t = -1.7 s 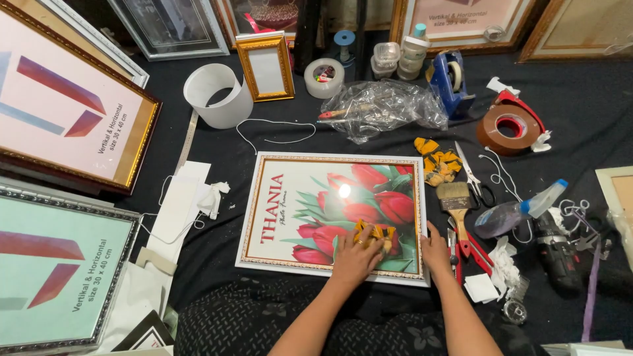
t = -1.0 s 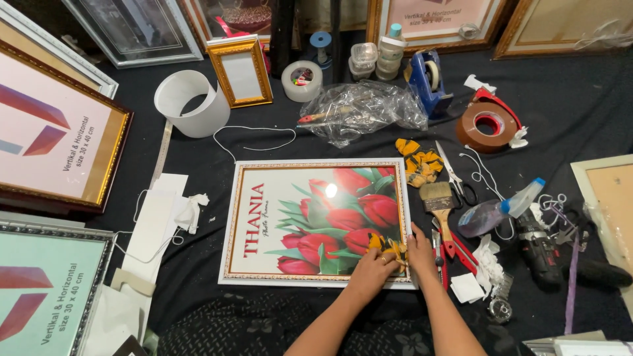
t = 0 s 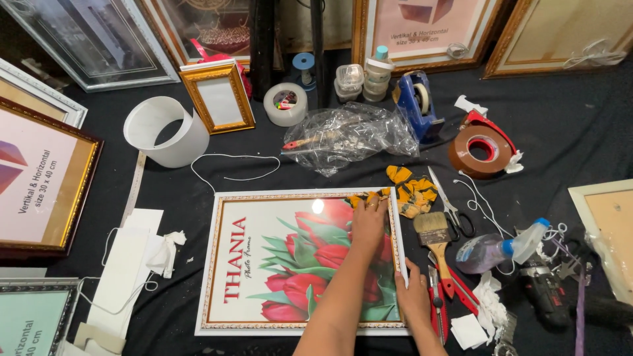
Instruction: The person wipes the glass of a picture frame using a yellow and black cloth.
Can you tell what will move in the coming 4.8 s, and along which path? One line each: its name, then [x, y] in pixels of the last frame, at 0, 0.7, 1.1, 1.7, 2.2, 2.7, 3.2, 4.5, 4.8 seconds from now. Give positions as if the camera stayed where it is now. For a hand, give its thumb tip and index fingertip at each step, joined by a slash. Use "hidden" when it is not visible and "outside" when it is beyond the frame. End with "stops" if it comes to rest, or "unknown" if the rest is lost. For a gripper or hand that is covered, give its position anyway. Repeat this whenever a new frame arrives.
yellow and black cloth: [369, 199] [238, 206] [230, 219] [219, 287] [292, 274] [376, 274] [273, 266] [298, 249] [229, 254]
left hand: [380, 210]/[385, 197] [246, 217]/[247, 205] [254, 219]/[238, 208] [234, 294]/[228, 278] [305, 289]/[305, 271] [381, 296]/[393, 288] [277, 282]/[279, 268] [305, 269]/[307, 253] [234, 273]/[233, 256]
right hand: [400, 272]/[406, 260] [409, 273]/[416, 259] [409, 273]/[417, 261] [397, 258]/[405, 244] [392, 255]/[401, 242] [401, 261]/[398, 251] [399, 266]/[409, 246] [402, 268]/[405, 255] [404, 268]/[407, 257]

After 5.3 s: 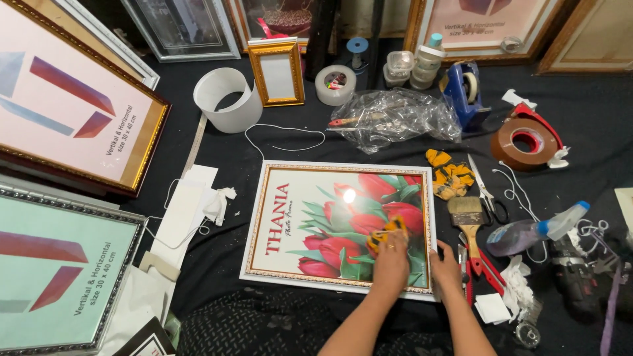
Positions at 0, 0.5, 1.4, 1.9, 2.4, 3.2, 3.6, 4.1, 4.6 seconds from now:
yellow and black cloth: [387, 233] [381, 233] [323, 230] [412, 229] [286, 214] [411, 213] [350, 202] [269, 189] [295, 187]
left hand: [400, 254]/[399, 230] [393, 248]/[388, 239] [346, 247]/[339, 231] [423, 248]/[425, 240] [287, 234]/[291, 219] [422, 242]/[426, 218] [351, 220]/[357, 206] [280, 206]/[272, 189] [313, 197]/[308, 180]

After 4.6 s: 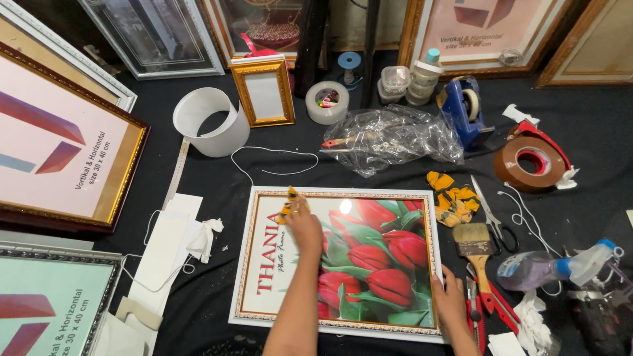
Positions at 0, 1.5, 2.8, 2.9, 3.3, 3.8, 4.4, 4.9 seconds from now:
yellow and black cloth: [288, 206] [406, 278] [384, 301] [390, 294] [368, 206] [372, 239] [367, 250] [355, 199]
left hand: [306, 216]/[300, 197] [399, 297]/[414, 292] [378, 316]/[386, 315] [388, 306]/[388, 304] [375, 208]/[375, 205] [374, 254]/[379, 250] [362, 263]/[367, 255] [360, 202]/[362, 198]
right hand: [436, 276]/[440, 266] [435, 275]/[439, 258] [433, 278]/[447, 259] [437, 277]/[450, 258] [438, 277]/[452, 257] stops

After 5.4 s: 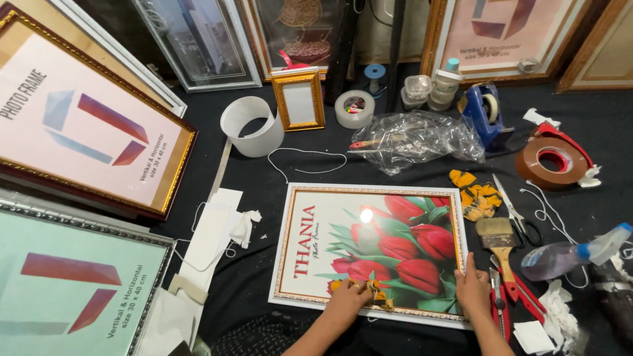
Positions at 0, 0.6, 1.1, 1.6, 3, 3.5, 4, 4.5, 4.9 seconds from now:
yellow and black cloth: [362, 290] [346, 294] [367, 214] [334, 271] [314, 276] [314, 276] [314, 276] [312, 272] [320, 201]
left hand: [369, 300]/[369, 297] [280, 259]/[273, 246] [284, 270]/[277, 256] [286, 264]/[279, 252] unknown
right hand: [457, 270]/[472, 251] [357, 308]/[345, 298] [372, 223]/[365, 212] [333, 288]/[323, 273] unknown

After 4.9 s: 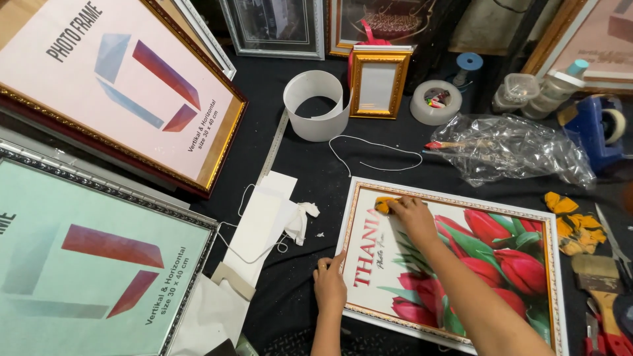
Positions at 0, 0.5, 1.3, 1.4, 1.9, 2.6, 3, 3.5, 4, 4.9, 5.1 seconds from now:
yellow and black cloth: [389, 205] [363, 258] [362, 192] [364, 193] [359, 280] [378, 193] [500, 216] [475, 212] [358, 197] [458, 226] [384, 215]
left hand: [336, 276]/[344, 252] [338, 271]/[344, 247] [332, 278]/[337, 252] [331, 277]/[336, 252] [334, 271]/[338, 246] [326, 271]/[329, 247] [322, 269]/[325, 246] stops
right hand: [401, 216]/[389, 201] [361, 272]/[350, 256] [372, 200]/[363, 188] [369, 206]/[361, 190] [351, 294]/[344, 286] [381, 204]/[376, 189] [494, 228]/[495, 213] [456, 217]/[471, 210] [348, 210]/[353, 196] [442, 237]/[455, 225] [377, 229]/[384, 215]

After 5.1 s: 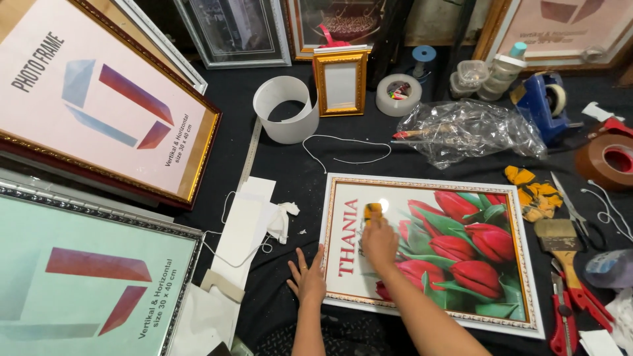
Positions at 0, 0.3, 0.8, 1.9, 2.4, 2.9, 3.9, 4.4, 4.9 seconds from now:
yellow and black cloth: [373, 213] [345, 227] [499, 252] [480, 260] [407, 240] [321, 272] [476, 292] [477, 248] [469, 199]
left hand: [318, 271]/[320, 246] [316, 270]/[317, 245] [316, 264]/[317, 242] [315, 259]/[313, 240] [319, 273]/[314, 261] [307, 281]/[305, 265] [306, 276]/[305, 249] [303, 285]/[306, 256] [303, 285]/[306, 256]
right hand: [368, 227]/[374, 212] [354, 253]/[348, 225] [495, 264]/[505, 247] [474, 271]/[481, 254] [403, 259]/[407, 241] [329, 279]/[327, 278] [487, 304]/[477, 292] [483, 249]/[477, 243] [483, 204]/[471, 193]

